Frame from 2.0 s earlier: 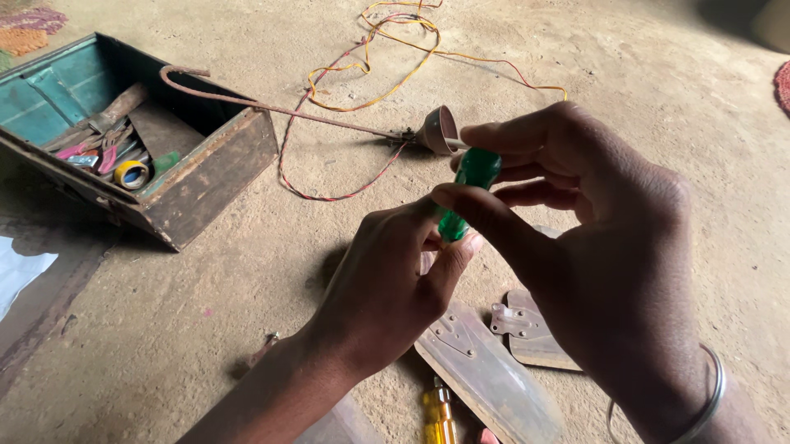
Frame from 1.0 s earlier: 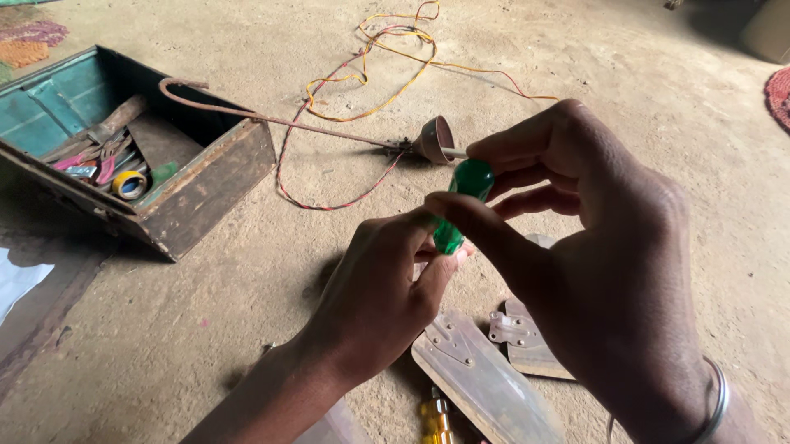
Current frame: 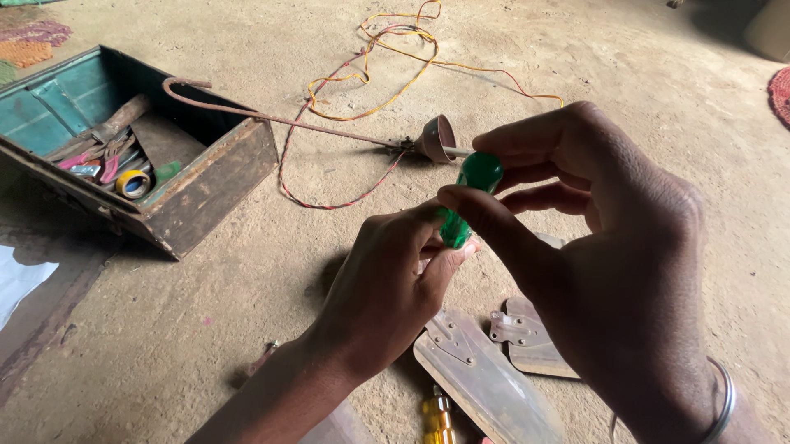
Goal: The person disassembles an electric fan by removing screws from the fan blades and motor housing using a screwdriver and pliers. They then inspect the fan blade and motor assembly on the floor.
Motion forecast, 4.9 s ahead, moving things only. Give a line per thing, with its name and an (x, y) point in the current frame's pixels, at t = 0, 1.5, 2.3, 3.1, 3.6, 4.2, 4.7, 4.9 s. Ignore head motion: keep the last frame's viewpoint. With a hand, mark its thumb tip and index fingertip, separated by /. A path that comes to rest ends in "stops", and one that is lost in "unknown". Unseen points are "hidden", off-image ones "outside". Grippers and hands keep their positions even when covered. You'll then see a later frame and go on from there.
green-handled screwdriver: (460, 220) (468, 208) (473, 222) hidden hidden (479, 224) (454, 222) (452, 225)
left hand: (460, 251)/(459, 236) (477, 228)/(475, 215) (486, 233)/(486, 228) (493, 245)/(509, 218) (482, 248)/(499, 224) (489, 244)/(498, 228) (452, 251)/(452, 253) (456, 254)/(460, 250)
right hand: (452, 202)/(486, 155) (476, 195)/(478, 137) (458, 166)/(465, 161) (475, 100)/(485, 196) (498, 72)/(493, 183) (470, 116)/(461, 169) (433, 171)/(434, 143) (434, 180)/(434, 181)

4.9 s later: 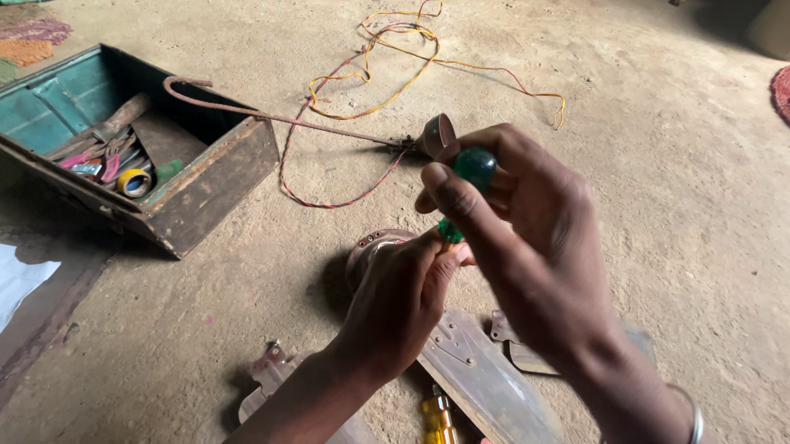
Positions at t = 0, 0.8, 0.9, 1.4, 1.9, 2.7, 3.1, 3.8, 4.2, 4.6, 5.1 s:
green-handled screwdriver: (453, 226) (523, 180) (521, 176) (530, 180) (534, 191) (487, 173) (499, 184) (508, 193) (505, 207) stops
left hand: (457, 255)/(461, 250) (475, 259)/(479, 259) (476, 256)/(481, 257) (476, 259)/(486, 249) (476, 265)/(486, 259) (469, 249)/(466, 243) (482, 249)/(476, 245) (481, 260)/(478, 256) (482, 264)/(477, 256) (483, 266)/(476, 265) (480, 262)/(477, 257)
right hand: (435, 183)/(436, 183) (463, 134)/(441, 177) (454, 138)/(451, 197) (479, 123)/(474, 200) (494, 136)/(481, 210) (481, 172)/(477, 133) (494, 183)/(491, 147) (493, 196)/(506, 183) (513, 178)/(511, 151) (512, 173)/(522, 172) (524, 165)/(541, 125)

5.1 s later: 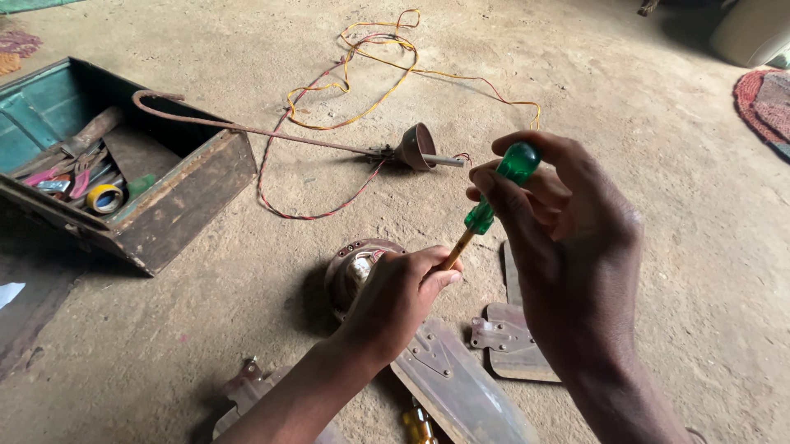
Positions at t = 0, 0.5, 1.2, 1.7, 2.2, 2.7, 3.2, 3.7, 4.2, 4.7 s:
green-handled screwdriver: (480, 218) (472, 215) (466, 211) (469, 214) (467, 217) (471, 217) (465, 215) (464, 219) stops
right hand: (490, 179)/(506, 139) (483, 186)/(491, 137) (482, 180)/(485, 140) (477, 182)/(487, 137) (470, 189)/(479, 143) (480, 186)/(490, 141) (473, 185)/(482, 141) (471, 190)/(478, 150) (466, 191)/(473, 146) (467, 187)/(475, 139)

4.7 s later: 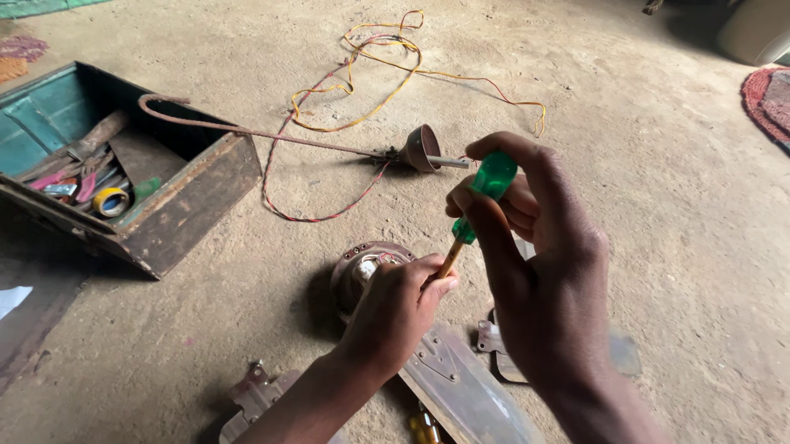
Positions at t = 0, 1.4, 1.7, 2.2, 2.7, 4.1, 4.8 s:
left hand: (454, 281)/(454, 282) (459, 282)/(454, 270) (455, 284)/(453, 278) (456, 255)/(458, 251) (457, 251)/(460, 246) stops
right hand: (472, 197)/(480, 149) (473, 205)/(487, 143) (469, 205)/(478, 142) (456, 226)/(454, 161) (454, 216)/(457, 150) (458, 208)/(455, 157) (464, 207)/(468, 144)

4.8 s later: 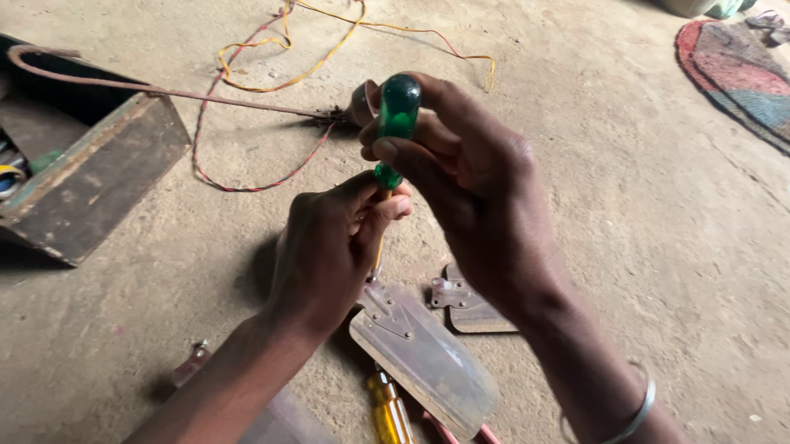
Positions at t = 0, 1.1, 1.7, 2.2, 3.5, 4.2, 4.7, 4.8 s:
green-handled screwdriver: (389, 176) (386, 177) (387, 178) (390, 176) (420, 168) (463, 171) (373, 180) (368, 218)
metal fan blade: (422, 355) (422, 355) (422, 355) (422, 355) (422, 355) (390, 332) (398, 353) (399, 361)
round fan motor housing: (303, 234) (303, 234) (303, 234) (303, 234) (303, 234) (303, 234) (331, 234) (328, 242)
left hand: (401, 200)/(402, 198) (395, 194)/(401, 191) (382, 204)/(404, 194) (397, 202)/(403, 201) (401, 230)/(401, 211) (346, 296)/(339, 289) (349, 289)/(340, 283) (349, 289)/(340, 287)
right hand: (392, 149)/(394, 78) (380, 155)/(371, 105) (385, 162)/(392, 103) (392, 159)/(378, 107) (424, 147)/(430, 102) (457, 122)/(453, 102) (366, 205)/(366, 166) (349, 233)/(335, 187)

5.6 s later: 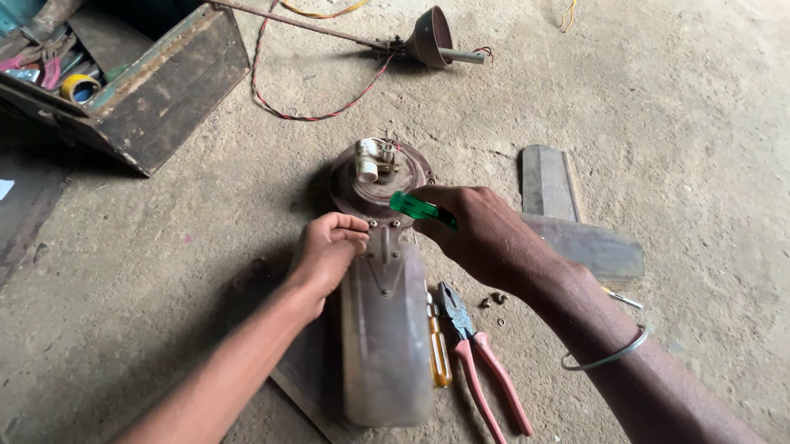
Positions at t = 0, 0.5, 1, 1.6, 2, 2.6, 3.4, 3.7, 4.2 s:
green-handled screwdriver: (438, 216) (427, 219) (427, 230) (428, 285) (431, 263) (435, 248) (437, 213) stops
metal fan blade: (385, 327) (334, 322) (318, 312) (302, 307) (303, 302) (303, 302) (298, 297) (283, 274) (249, 246)
left hand: (362, 245)/(365, 231) (361, 223)/(349, 232) (355, 216)/(346, 231) (350, 211)/(340, 226) (350, 211)/(334, 224) (350, 210)/(335, 223) (352, 206)/(335, 227) (346, 199)/(329, 210) (342, 187)/(328, 188)
right hand: (420, 228)/(402, 199) (415, 229)/(397, 207) (406, 238)/(388, 224) (371, 337)/(357, 333) (380, 317)/(361, 318) (396, 293)/(359, 288) (385, 216)/(392, 217) (377, 224)/(367, 212) (380, 236)/(357, 203)

